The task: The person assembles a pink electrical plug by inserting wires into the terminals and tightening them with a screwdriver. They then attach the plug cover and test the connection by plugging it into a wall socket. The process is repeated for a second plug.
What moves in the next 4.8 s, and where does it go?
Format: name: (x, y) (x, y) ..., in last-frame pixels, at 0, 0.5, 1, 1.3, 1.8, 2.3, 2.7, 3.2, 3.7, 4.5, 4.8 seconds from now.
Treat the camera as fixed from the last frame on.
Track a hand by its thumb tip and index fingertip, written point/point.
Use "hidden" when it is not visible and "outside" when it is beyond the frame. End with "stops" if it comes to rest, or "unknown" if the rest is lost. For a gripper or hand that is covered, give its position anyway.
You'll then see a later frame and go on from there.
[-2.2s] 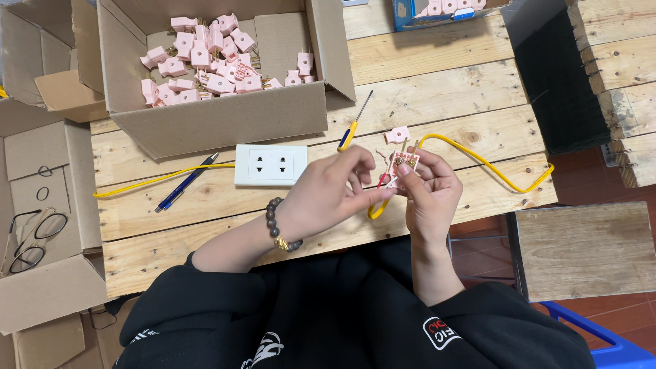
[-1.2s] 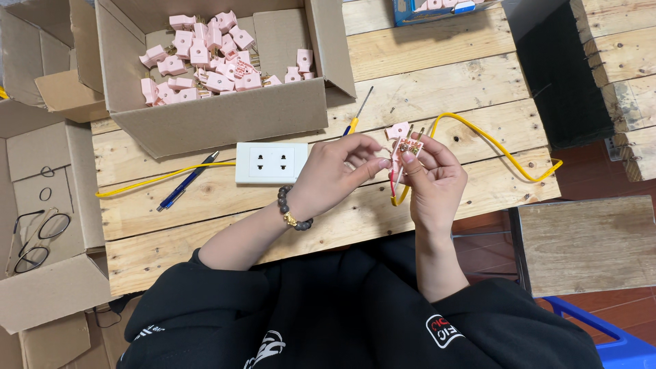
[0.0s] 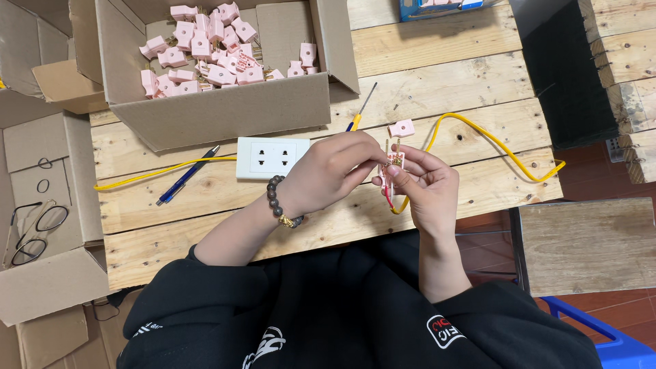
pink plug body with brass prongs: (395, 164) (387, 169) (386, 170) (391, 176) (393, 172) (395, 169) (400, 170) (392, 179) (393, 180) (388, 182) (387, 182)
left hand: (375, 160)/(384, 162) (367, 164)/(372, 170) (372, 163)/(383, 149) (378, 168)/(393, 161) (388, 180)/(391, 175) (389, 168)/(403, 151) (392, 172)/(394, 168) (384, 178)/(381, 175) (381, 186)/(384, 180) (374, 185)/(376, 176) (373, 179)/(372, 176)
right hand: (390, 168)/(396, 146) (379, 181)/(389, 152) (376, 181)/(385, 154) (377, 183)/(385, 158) (375, 188)/(382, 166) (384, 178)/(393, 154) (388, 180)/(398, 155) (379, 191)/(386, 165) (380, 195)/(385, 166) (381, 189)/(383, 163) (381, 188)/(384, 163)

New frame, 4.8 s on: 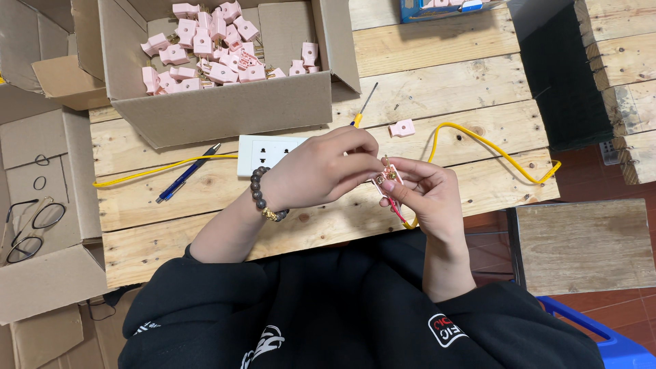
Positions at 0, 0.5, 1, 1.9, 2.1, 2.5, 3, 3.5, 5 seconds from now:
pink plug body with brass prongs: (388, 178) (385, 179) (387, 181) (392, 185) (392, 185) (392, 184) (392, 184) (386, 183) (401, 172)
left hand: (376, 174)/(375, 171) (371, 175)/(372, 175) (373, 174)/(373, 173) (376, 185)/(377, 183) (376, 191)/(378, 186) (378, 189)/(376, 184) (378, 187)/(380, 183) (375, 190)/(379, 187) (387, 172)/(402, 139)
right hand: (382, 185)/(385, 160) (376, 188)/(380, 163) (377, 190)/(383, 164) (382, 195)/(387, 171) (383, 196)/(388, 172) (383, 194)/(389, 168) (385, 194)/(391, 166) (379, 196)/(384, 167) (392, 179)/(402, 155)

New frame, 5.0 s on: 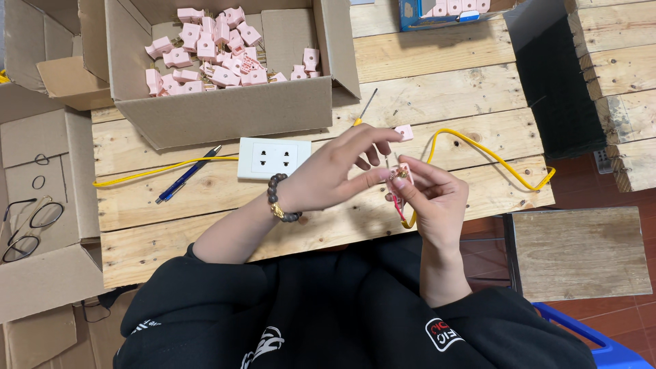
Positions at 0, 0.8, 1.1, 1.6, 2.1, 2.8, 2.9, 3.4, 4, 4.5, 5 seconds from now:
pink plug body with brass prongs: (401, 174) (400, 174) (398, 170) (400, 166) (402, 168) (407, 171) (410, 173) (426, 163) (409, 163) (414, 156) (454, 155)
yellow power cable: (485, 150) (486, 150) (485, 148) (485, 147) (486, 148) (488, 146) (487, 146) (494, 148) (491, 145) (493, 136) (498, 141)
left hand: (387, 174)/(402, 141) (394, 179)/(402, 149) (392, 169)/(397, 148) (392, 163)/(401, 136) (399, 169)/(404, 136) (406, 180)/(400, 171) (407, 186)/(406, 162) (420, 209)/(431, 200) (410, 204)/(417, 204) (389, 181)/(403, 181) (379, 157)/(387, 154)
right hand: (391, 182)/(402, 158) (399, 179)/(409, 157) (396, 175)/(405, 153) (400, 174)/(409, 151) (405, 171)/(414, 156) (410, 169)/(405, 163) (419, 165)/(412, 159) (440, 157)/(435, 148) (418, 156)/(415, 147) (423, 146)/(418, 140) (466, 149)/(465, 139)

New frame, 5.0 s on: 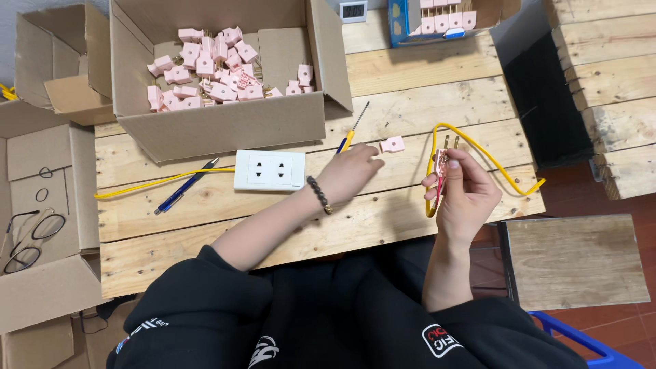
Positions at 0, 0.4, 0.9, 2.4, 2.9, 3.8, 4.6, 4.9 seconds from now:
pink plug body with brass prongs: (441, 164) (426, 168) (427, 173) (432, 172) (426, 173) (421, 179) (425, 188) (420, 188)
pink plug cover: (393, 145) (402, 141) (394, 149) hidden hidden (452, 188) (451, 194) (442, 201)
yellow power cable: (482, 151) (491, 149) (496, 149) (500, 148) (499, 149) (491, 153) (491, 157) (488, 161)
left hand: (371, 165)/(379, 163) (391, 145)/(397, 137) (383, 151)/(384, 153) (384, 171)/(388, 152) (379, 170)/(385, 162) (437, 200)/(437, 193) (415, 208)/(427, 204) (415, 227)/(417, 225)
right hand: (452, 158)/(450, 148) (438, 166)/(434, 157) (433, 170)/(457, 158) (441, 167)/(457, 180) (434, 170)/(450, 184) (425, 187)/(448, 193) (421, 216)/(462, 168) (412, 212)/(425, 177)

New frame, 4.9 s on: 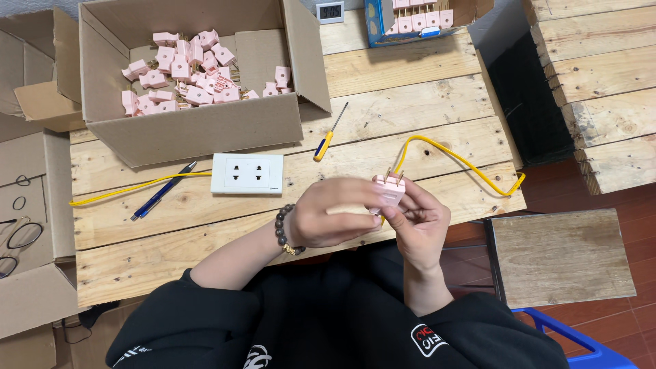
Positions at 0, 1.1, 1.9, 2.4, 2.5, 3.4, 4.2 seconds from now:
pink plug body with brass prongs: (388, 186) (370, 180) (375, 171) (420, 161) (428, 160) (412, 164) (398, 162)
pink plug cover: (387, 195) (369, 185) (375, 175) (419, 163) (427, 162) (411, 167) (398, 165)
yellow power cable: (458, 157) (446, 153) (449, 151) (462, 142) (465, 141) stops
left hand: (378, 223)/(381, 221) (375, 175)/(388, 158) (379, 159)/(377, 171) (378, 133)/(385, 120) (372, 121)/(376, 121) (390, 141)/(391, 139) (393, 167)/(392, 161)
right hand: (385, 210)/(399, 175) (375, 195)/(384, 168) (377, 186)/(381, 172) (416, 171)/(399, 169) (427, 170)/(409, 170) (409, 174)/(396, 172) (395, 172)/(387, 167)

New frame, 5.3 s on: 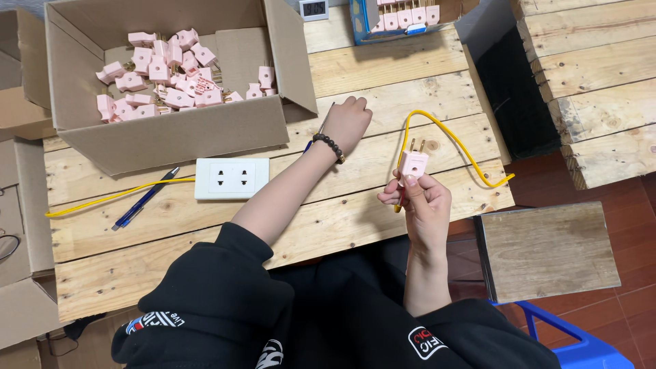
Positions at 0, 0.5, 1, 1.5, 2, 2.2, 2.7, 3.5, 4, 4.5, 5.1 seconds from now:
pink plug body with brass prongs: (414, 164) (407, 165) (383, 172) (378, 165) (382, 165) (383, 167) (384, 169) (378, 169) stops
pink plug cover: (414, 166) (407, 167) (383, 174) (378, 167) (382, 167) (383, 169) (384, 171) (377, 172) stops
yellow power cable: (455, 139) (450, 138) (443, 144) (442, 142) (444, 146) (445, 147) (443, 149) stops
yellow and blue screwdriver: (310, 145) (310, 145) (310, 145) (310, 145) (321, 115) (324, 126) (284, 207) (305, 202) (279, 212) (286, 218) (289, 211)
left hand: (363, 117)/(363, 120) (392, 149)/(397, 149) (366, 170)/(376, 176) (368, 168)/(371, 167) (330, 153)/(322, 125) (316, 150)/(317, 134) (307, 209)/(314, 199) (319, 209)/(307, 214) (312, 202)/(332, 176) (322, 213)/(354, 207) (303, 205)/(335, 172)
right hand: (410, 176)/(397, 172) (403, 178)/(389, 176) (380, 184)/(369, 182) (371, 176)/(376, 162) (377, 180)/(376, 173) (378, 181)/(378, 175) (377, 186)/(380, 180) (365, 182)/(377, 175) stops

